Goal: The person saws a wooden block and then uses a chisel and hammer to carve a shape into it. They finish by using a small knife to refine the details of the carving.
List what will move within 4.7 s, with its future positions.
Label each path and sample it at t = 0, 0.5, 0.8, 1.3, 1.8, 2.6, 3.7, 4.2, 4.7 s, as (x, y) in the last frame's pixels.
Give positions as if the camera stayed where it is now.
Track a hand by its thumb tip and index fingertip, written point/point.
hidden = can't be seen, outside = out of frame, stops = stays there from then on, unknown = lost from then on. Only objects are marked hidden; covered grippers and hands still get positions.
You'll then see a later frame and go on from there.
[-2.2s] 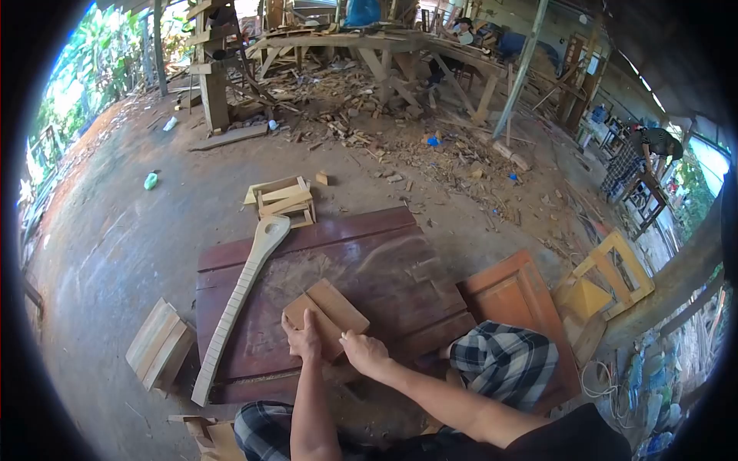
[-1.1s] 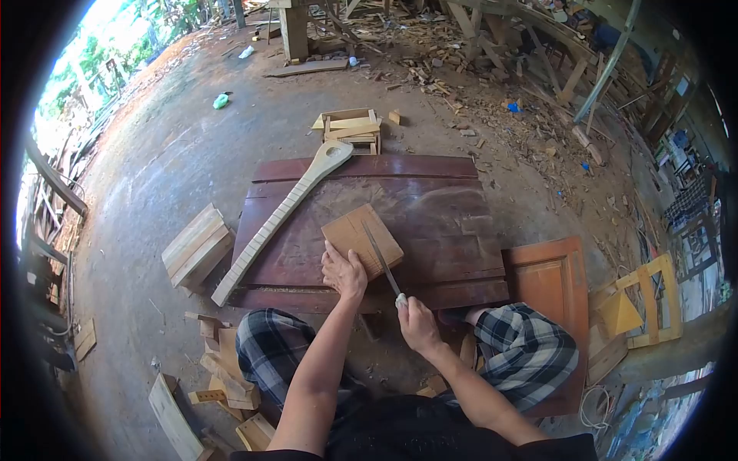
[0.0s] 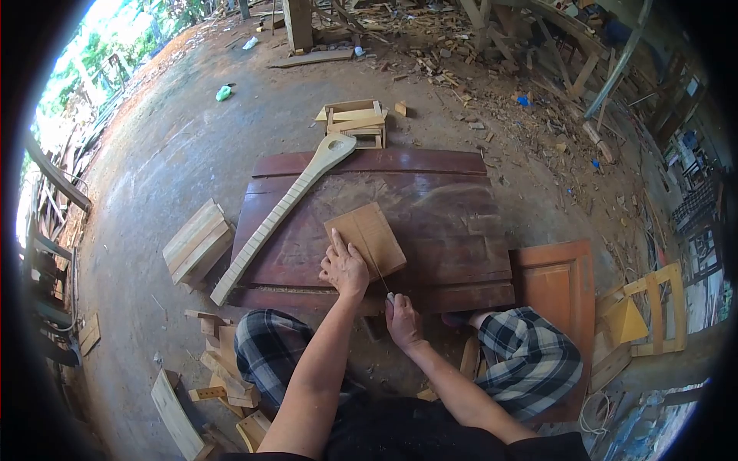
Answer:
thin saw blade with white wrapped handle: (375, 265) (384, 281) (389, 291) (419, 310) (430, 298) (375, 240) (372, 245) (369, 251) (377, 260)
left hand: (352, 246)/(333, 232) (352, 247)/(333, 232) (351, 245)/(328, 233) (337, 216)/(315, 227) (355, 203)/(329, 204) (356, 264)/(345, 229) (355, 257)/(347, 227) stops

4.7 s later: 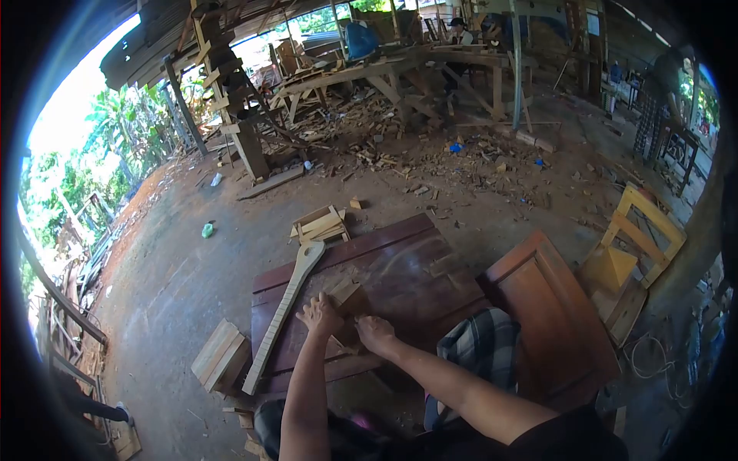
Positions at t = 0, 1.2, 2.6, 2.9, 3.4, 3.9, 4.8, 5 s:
brown wooden box-shaped block: (348, 311) (340, 304) (335, 306) stops
thin saw blade with white wrapped handle: (351, 316) (341, 314) (339, 312) (338, 311) stops
left hand: (338, 319)/(323, 299) (332, 313)/(317, 294) (327, 314)/(314, 294) stops
right hand: (358, 324)/(361, 328) (349, 321)/(357, 326) (349, 323)/(357, 321) (343, 319)/(350, 317) (344, 315)/(352, 315) (343, 316)/(351, 318) stops

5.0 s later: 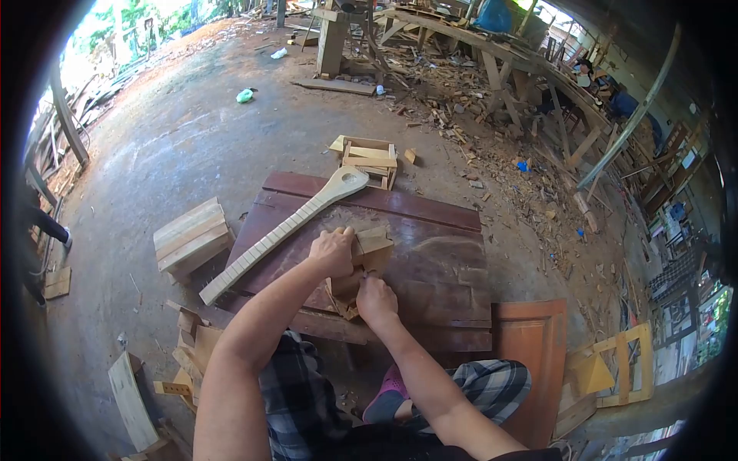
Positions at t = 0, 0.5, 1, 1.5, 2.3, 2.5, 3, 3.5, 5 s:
left hand: (349, 266)/(345, 239) (348, 272)/(336, 244) (341, 266)/(334, 237) (335, 260)/(326, 234) (336, 261)/(327, 233) (341, 263)/(332, 233) (338, 260)/(331, 233) (339, 261)/(326, 231) (352, 264)/(340, 235)

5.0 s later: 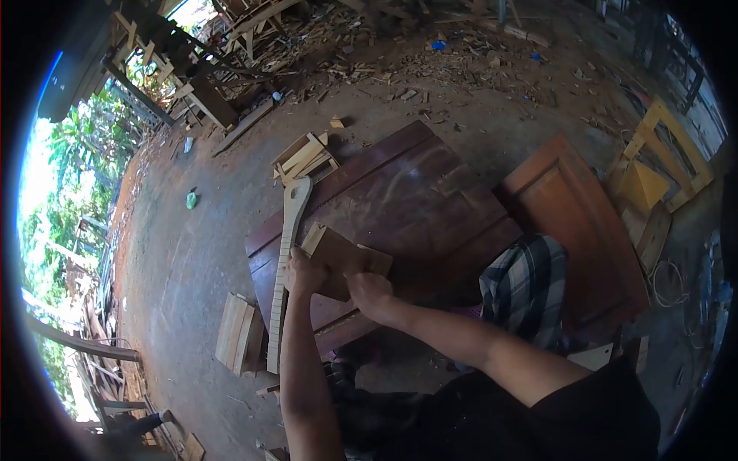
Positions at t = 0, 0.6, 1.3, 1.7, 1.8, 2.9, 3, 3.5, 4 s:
thin saw blade with white wrapped handle: (338, 271) (330, 270) (335, 270) (346, 272) (338, 269) (334, 269) (330, 267) (324, 263) (329, 266)
right hand: (351, 282)/(355, 279) (343, 283)/(345, 278) (347, 280)/(349, 278) (366, 288)/(369, 286) (347, 279)/(350, 276) (353, 284)/(355, 282) (344, 278)/(346, 275) (332, 271)/(337, 270) (337, 276)/(340, 271)

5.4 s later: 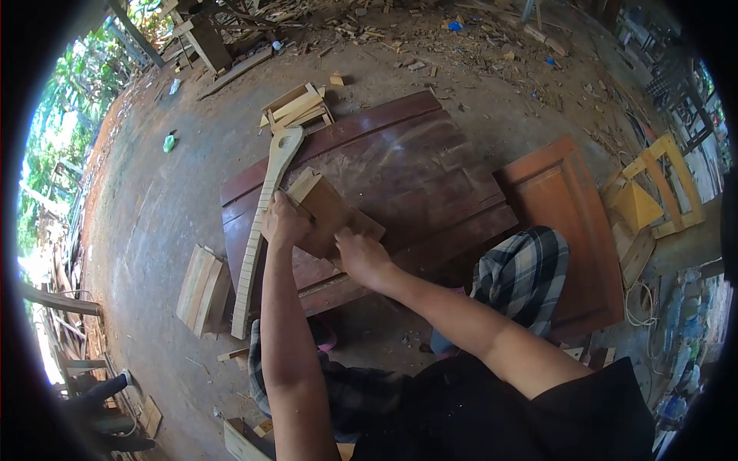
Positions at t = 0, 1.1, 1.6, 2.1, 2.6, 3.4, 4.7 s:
right hand: (340, 240)/(342, 239) (344, 242)/(347, 243) (345, 245)/(347, 243) (328, 234)/(332, 229) (324, 231)/(329, 227) (330, 230)/(336, 228) (346, 247)/(351, 245)

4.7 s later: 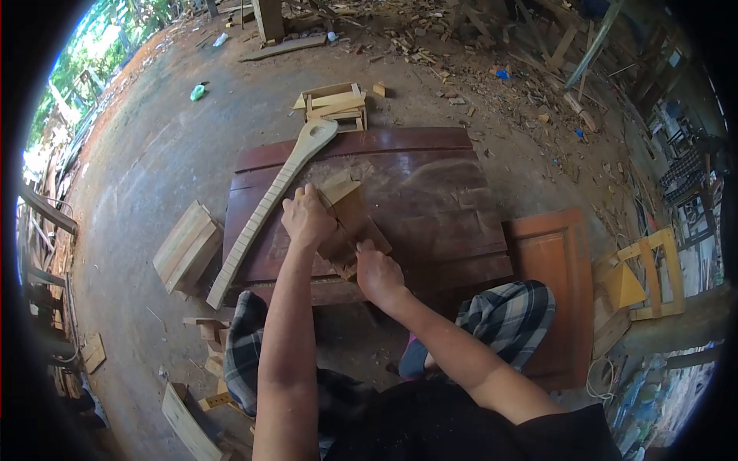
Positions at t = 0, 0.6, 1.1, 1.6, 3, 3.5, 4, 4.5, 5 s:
brown wooden box-shaped block: (347, 221) (344, 216) (343, 218) (346, 220) (361, 250) (350, 247) (346, 236) (347, 239) (356, 241)
thin saw blade with white wrapped handle: (348, 233) (337, 223) (341, 225) (346, 231) (411, 246) (360, 255) (346, 238) (345, 235) (361, 246)
left hand: (325, 220)/(314, 196) (323, 219)/(312, 195) (321, 217)/(309, 196) (323, 216)/(311, 194) (366, 284)/(362, 257) (366, 282)/(345, 256) (329, 232)/(306, 244) (329, 229)/(312, 245) (332, 230)/(314, 242)
right hand: (359, 251)/(363, 251) (344, 235)/(351, 235) (350, 242)/(356, 241) (357, 250)/(362, 248) (428, 292)/(430, 296) (386, 284)/(397, 284) (366, 257)/(377, 257) (359, 255)/(371, 254) (380, 275)/(388, 274)

